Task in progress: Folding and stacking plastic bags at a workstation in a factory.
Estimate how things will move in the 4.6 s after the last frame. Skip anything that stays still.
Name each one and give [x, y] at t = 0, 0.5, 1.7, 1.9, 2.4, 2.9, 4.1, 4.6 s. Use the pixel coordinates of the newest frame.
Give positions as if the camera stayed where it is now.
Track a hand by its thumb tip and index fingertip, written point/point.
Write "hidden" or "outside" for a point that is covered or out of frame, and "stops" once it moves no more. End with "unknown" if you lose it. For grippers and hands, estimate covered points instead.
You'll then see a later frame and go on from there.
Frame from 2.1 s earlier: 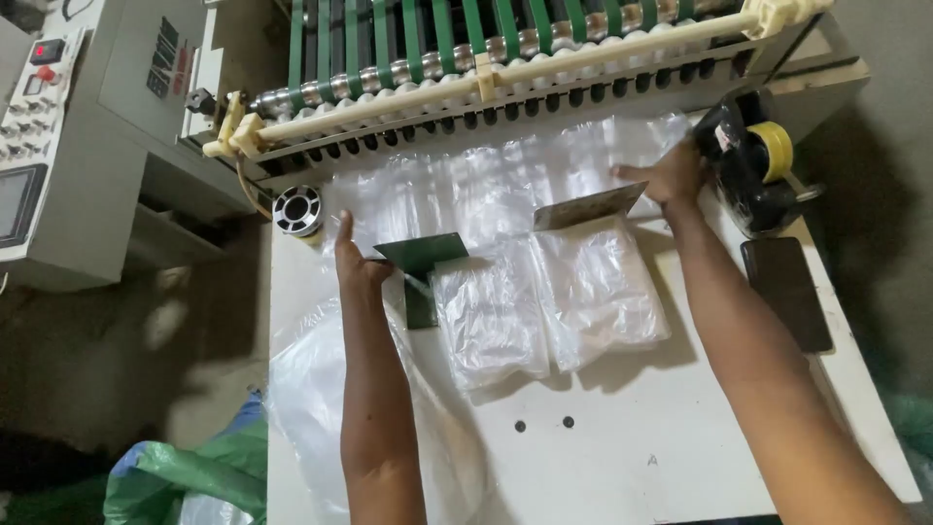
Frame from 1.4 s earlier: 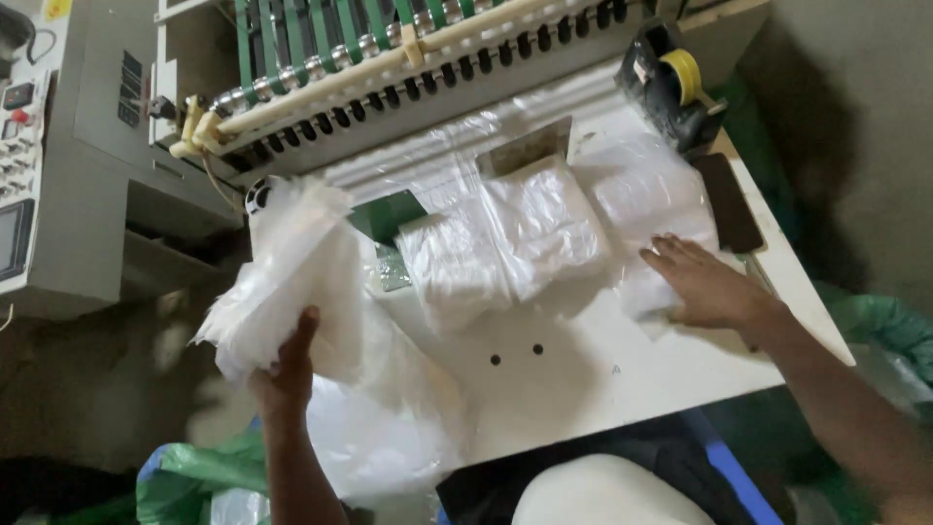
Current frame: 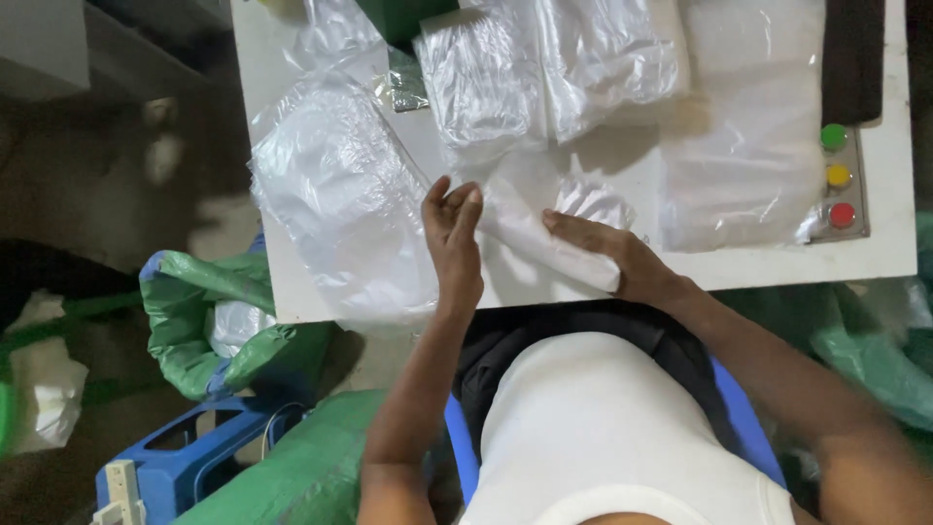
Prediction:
stack of clear plastic bags: [539, 230] [558, 239] [603, 258] [623, 251] [600, 255] [586, 217] [562, 234] [570, 232]
single clear plastic bag: hidden hidden [577, 226] [571, 239] [558, 236] [565, 214] [585, 232] [601, 228]
left hand: [485, 198]/[460, 185] [543, 236]/[529, 220] [471, 243]/[514, 228] [509, 239]/[511, 242] [525, 254]/[522, 264] [561, 264]/[561, 268] [579, 247]/[536, 185] [532, 229]/[518, 190]
right hand: [570, 282]/[554, 228] [560, 276]/[566, 244] [609, 315]/[605, 268] [625, 276]/[626, 234] [633, 273]/[620, 244] [599, 237]/[599, 216] [662, 190]/[662, 162] [543, 253]/[552, 185]

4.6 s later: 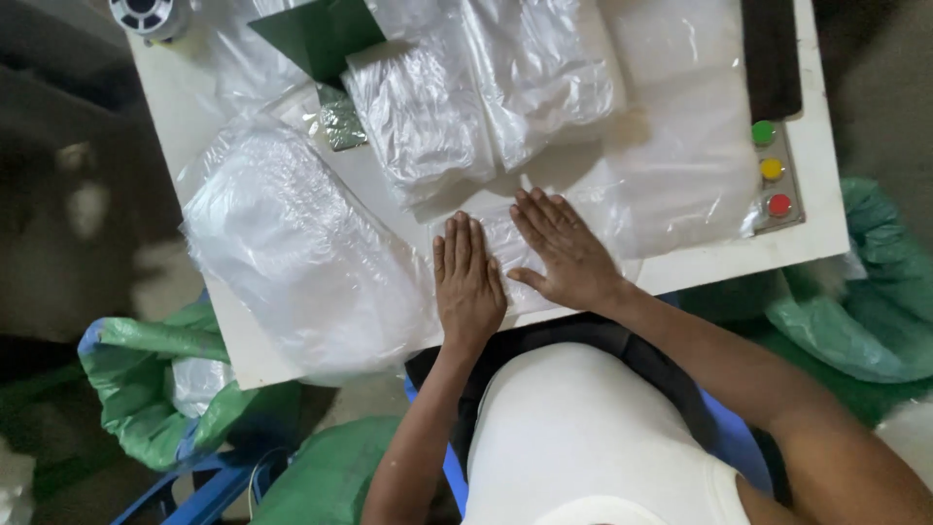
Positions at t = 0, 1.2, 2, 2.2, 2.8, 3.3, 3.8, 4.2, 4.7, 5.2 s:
stack of clear plastic bags: [532, 255] [496, 275] [492, 267] [492, 267] [492, 267] [510, 266] [523, 268] [534, 289] [546, 287] [744, 211]
stack of clear plastic bags: [688, 124] [671, 270] [559, 414] [564, 394] [515, 267] [515, 263] [531, 264] [540, 281] [552, 282] [744, 208]
single clear plastic bag: [561, 248] [504, 276] [519, 266] [519, 266] [519, 266] [542, 256] [526, 267] [534, 289] [546, 287] [744, 210]
single clear plastic bag: hidden hidden hidden hidden hidden hidden hidden hidden [309, 277] [538, 272]
left hand: [494, 259]/[475, 222] [663, 313]/[599, 255] [534, 382]/[540, 337] [506, 327]/[560, 334] [485, 292]/[454, 262] [500, 264]/[487, 215] [492, 254]/[450, 220] [504, 299]/[489, 278] [333, 299]/[336, 309] [477, 246]/[530, 239]
right hand: [508, 280]/[508, 212] [709, 337]/[706, 292] [588, 398]/[514, 400] [593, 410]/[535, 351] [543, 289]/[554, 245] [463, 297]/[455, 235] [574, 234]/[562, 227] [560, 306]/[544, 281] [591, 310]/[568, 270] [753, 232]/[783, 215]

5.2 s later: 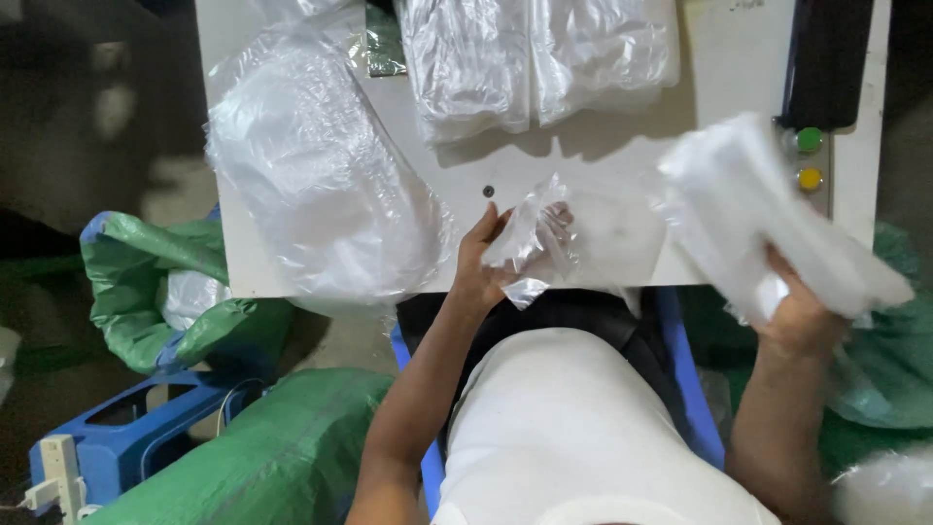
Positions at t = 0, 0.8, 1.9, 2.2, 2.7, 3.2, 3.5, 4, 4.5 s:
stack of clear plastic bags: [765, 219] [544, 269] [537, 212] [547, 229] [588, 214] [581, 223] [565, 266] [579, 272] [561, 275]
stack of clear plastic bags: [765, 219] [544, 269] [537, 212] [547, 229] [588, 214] [581, 223] [565, 266] [579, 272] [561, 274]
single clear plastic bag: [765, 219] [544, 269] hidden hidden hidden hidden hidden hidden hidden
single clear plastic bag: [547, 241] [519, 225] [534, 213] [575, 245] [625, 212] [601, 215] [561, 244] [580, 268] [560, 252]
left hand: [492, 202]/[546, 207] [493, 225]/[498, 228] [602, 297]/[614, 287] [680, 346]/[686, 340] [575, 241]/[590, 200] [570, 257]/[556, 215] [545, 231]/[535, 205] [543, 239]/[514, 208] [510, 166]/[484, 145]
right hand: [770, 242]/[805, 230] [585, 272]/[596, 228] [580, 220]/[575, 214] [648, 186]/[644, 177] [510, 230]/[514, 181] [601, 218]/[626, 179] [568, 226]/[574, 189] [609, 206]/[618, 210] [558, 248]/[558, 233]

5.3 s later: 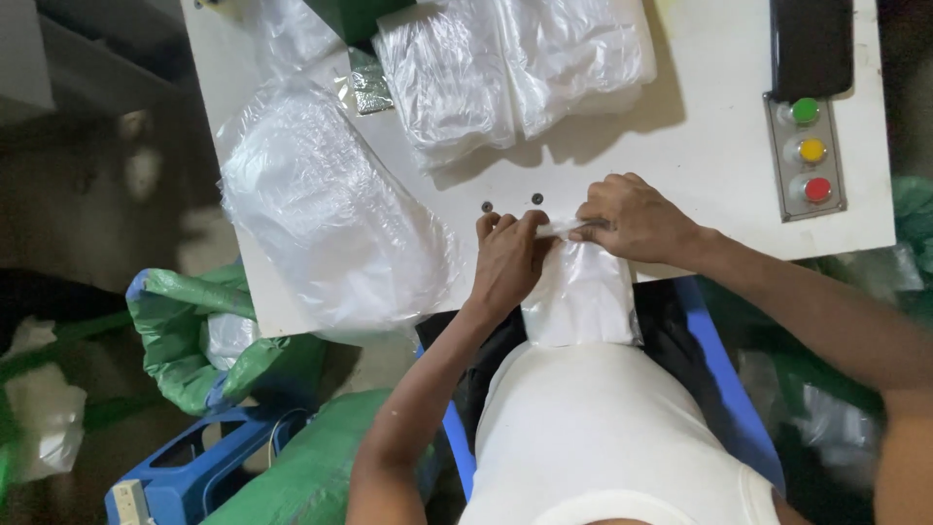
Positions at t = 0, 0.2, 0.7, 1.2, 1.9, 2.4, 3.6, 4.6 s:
stack of clear plastic bags: [580, 289] [579, 291] [494, 223] [506, 210] [546, 233] [543, 54] [573, 40] [573, 40]
stack of clear plastic bags: [580, 289] [579, 291] [494, 223] [506, 210] [546, 233] [543, 54] [573, 40] [573, 40]
single clear plastic bag: [580, 284] [579, 288] [494, 223] [506, 210] [546, 233] [543, 54] [573, 40] [573, 40]
stack of clear plastic bags: hidden hidden outside outside outside outside outside [511, 291]
stack of clear plastic bags: hidden hidden outside outside outside outside outside [696, 138]
left hand: [558, 242]/[545, 235] [554, 238]/[532, 244] [484, 252]/[477, 251] [535, 244]/[527, 232] [545, 315]/[557, 292] [482, 97]/[453, 41] outside [468, 197]/[466, 178]
right hand: [571, 241]/[591, 227] [557, 233]/[572, 226] outside outside [648, 185]/[536, 210] [534, 41]/[518, 2] outside [565, 179]/[555, 165]

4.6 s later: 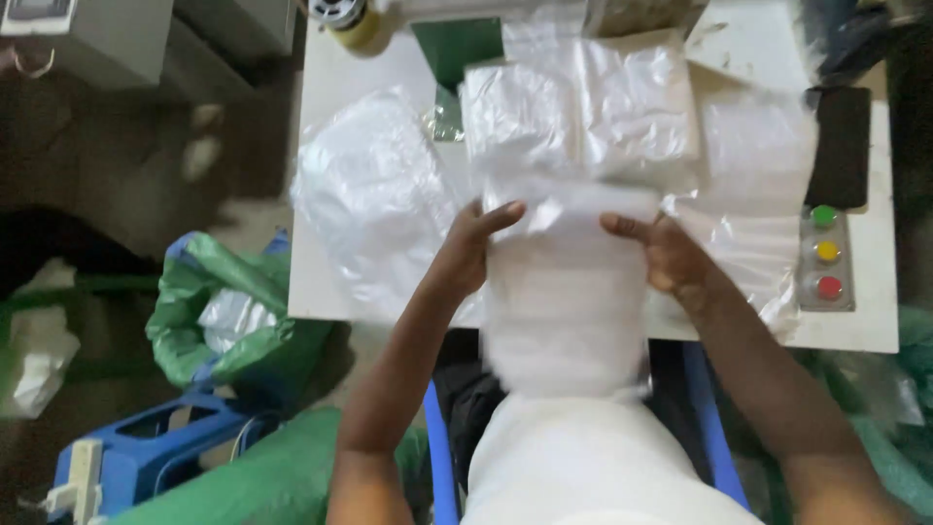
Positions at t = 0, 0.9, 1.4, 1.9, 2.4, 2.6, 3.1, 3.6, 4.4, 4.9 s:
stack of clear plastic bags: [566, 284] [543, 276] [542, 295] [584, 309] [653, 287] [593, 291] [635, 292] [594, 314] [586, 241] [562, 270]
single clear plastic bag: hidden hidden hidden [379, 216] [566, 270] [573, 272] [555, 275] [558, 281] [590, 231] [571, 270]
left hand: [531, 213]/[526, 201] [523, 236]/[495, 217] [534, 278]/[518, 256] [390, 255]/[392, 262] [506, 255]/[552, 256] [536, 286]/[526, 266] [518, 287]/[517, 279] [528, 297]/[517, 303] [655, 375]/[659, 365] [561, 259]/[559, 223]
right hand: [609, 223]/[600, 212] [564, 318]/[566, 275] [552, 318]/[577, 287] [600, 307]/[594, 291] [695, 336]/[680, 283] [605, 342]/[600, 296] [653, 302]/[665, 277] [639, 334]/[624, 298] [638, 263]/[613, 281] [604, 256]/[590, 229]

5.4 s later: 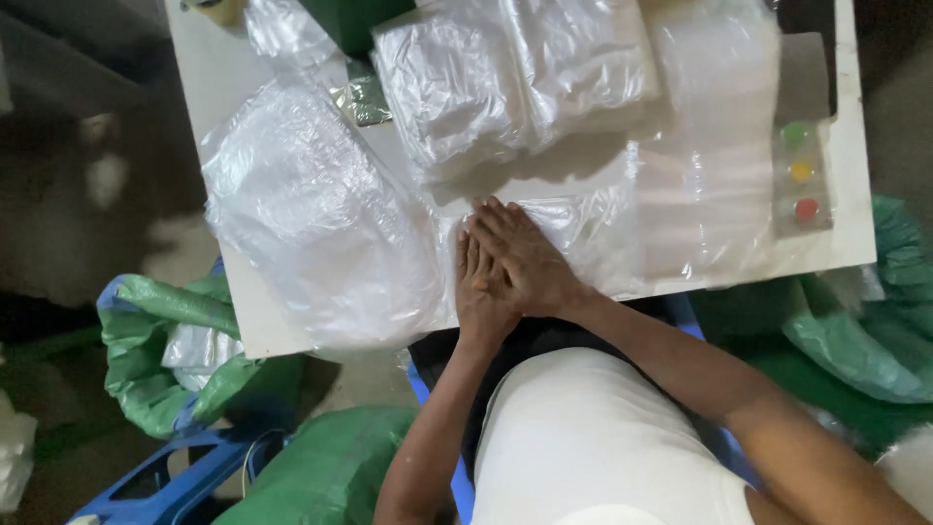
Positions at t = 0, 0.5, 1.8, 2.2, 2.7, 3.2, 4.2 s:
stack of clear plastic bags: [707, 146] [707, 146] [681, 312] [595, 426] [559, 422] [534, 273] [540, 263]
single clear plastic bag: [554, 245] [543, 257] stops
left hand: [517, 262]/[502, 219] [611, 181]/[584, 163] [619, 376]/[598, 316] [543, 416]/[557, 451] [533, 352]/[584, 357] [494, 280]/[465, 247] [511, 261]/[464, 219]
right hand: [471, 281]/[471, 219] [809, 152]/[844, 137] [715, 380]/[710, 346] [643, 462]/[552, 394] [654, 461]/[560, 381] [551, 284]/[562, 249] [563, 247]/[566, 223]

